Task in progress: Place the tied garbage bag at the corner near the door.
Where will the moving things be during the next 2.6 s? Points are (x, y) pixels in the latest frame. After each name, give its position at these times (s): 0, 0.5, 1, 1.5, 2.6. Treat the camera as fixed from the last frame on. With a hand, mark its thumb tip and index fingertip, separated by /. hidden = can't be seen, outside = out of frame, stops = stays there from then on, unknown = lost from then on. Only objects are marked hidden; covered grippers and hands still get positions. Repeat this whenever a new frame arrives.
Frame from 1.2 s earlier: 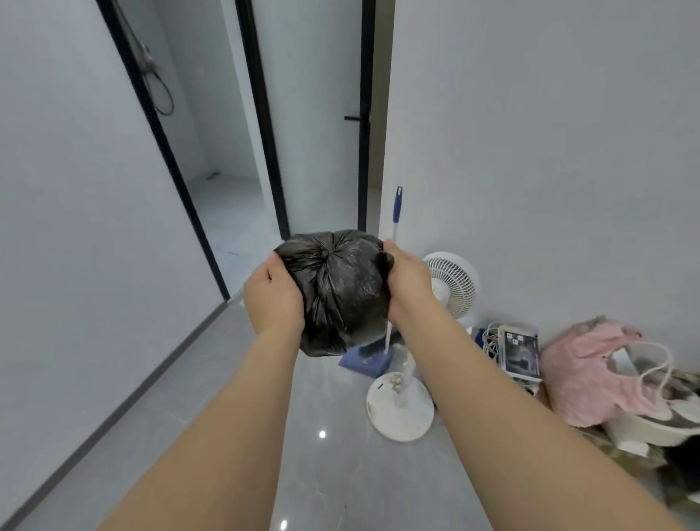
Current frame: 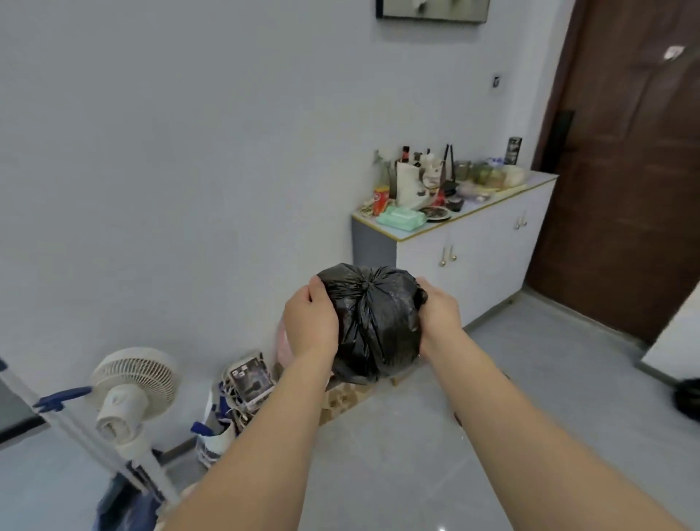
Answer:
tied black garbage bag: (372, 320) (516, 282) (612, 257) outside outside
left hand: (310, 276)/(324, 306) (470, 235)/(477, 258) (573, 217)/(581, 233) (675, 205)/(680, 218) outside
right hand: (413, 286)/(405, 293) (559, 258)/(538, 263) (661, 239)/(637, 244) outside outside

